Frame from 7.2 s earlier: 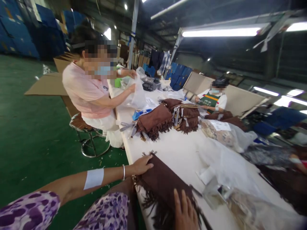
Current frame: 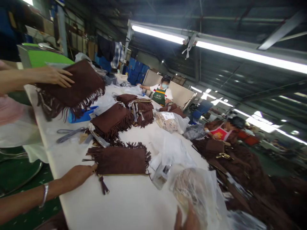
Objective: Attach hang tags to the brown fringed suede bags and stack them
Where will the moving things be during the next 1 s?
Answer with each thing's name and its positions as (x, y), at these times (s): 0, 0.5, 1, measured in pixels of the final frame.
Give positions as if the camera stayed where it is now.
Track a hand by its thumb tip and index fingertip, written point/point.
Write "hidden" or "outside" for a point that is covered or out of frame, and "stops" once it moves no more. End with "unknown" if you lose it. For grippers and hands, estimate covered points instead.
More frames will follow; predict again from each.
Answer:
brown fringed suede bag: hidden (117, 162) (119, 155)
right hand: (176, 203)/(189, 193) (163, 182)/(164, 177) (157, 159)/(162, 148)

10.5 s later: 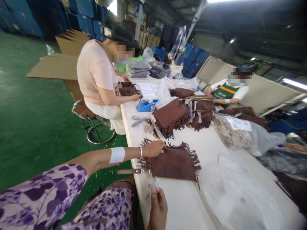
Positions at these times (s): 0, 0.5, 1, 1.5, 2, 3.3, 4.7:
brown fringed suede bag: (173, 163) (164, 166) stops
small clear plastic wrap: (153, 188) (143, 193) (136, 203) (130, 194) (128, 195) (132, 194) (131, 202)
left hand: (163, 153)/(164, 149) (149, 187)/(145, 193) (138, 204)/(135, 207) (130, 192)/(132, 195) (128, 197)/(133, 192) (136, 184)/(133, 190) (136, 185)/(137, 188)
right hand: (153, 190)/(149, 192) (144, 196)/(140, 196) (137, 212)/(136, 211) (143, 186)/(145, 191) (143, 186)/(144, 193) (142, 184)/(142, 195) (142, 196)/(139, 205)

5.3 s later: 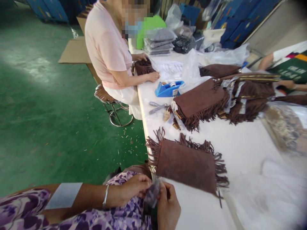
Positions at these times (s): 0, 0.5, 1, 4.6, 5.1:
small clear plastic wrap: (152, 194) (155, 190) (143, 191) hidden hidden
left hand: (153, 184)/(152, 185) (160, 180)/(156, 181) (150, 181)/(148, 182) unknown
right hand: (162, 183)/(159, 186) (164, 180)/(162, 182) (154, 186)/(150, 189) outside outside

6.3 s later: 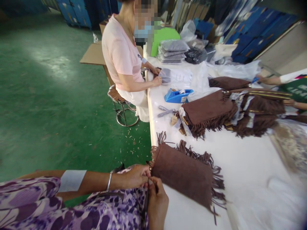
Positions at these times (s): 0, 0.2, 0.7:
right hand: (152, 181)/(149, 180) (152, 181)/(148, 179) (152, 181)/(157, 182)

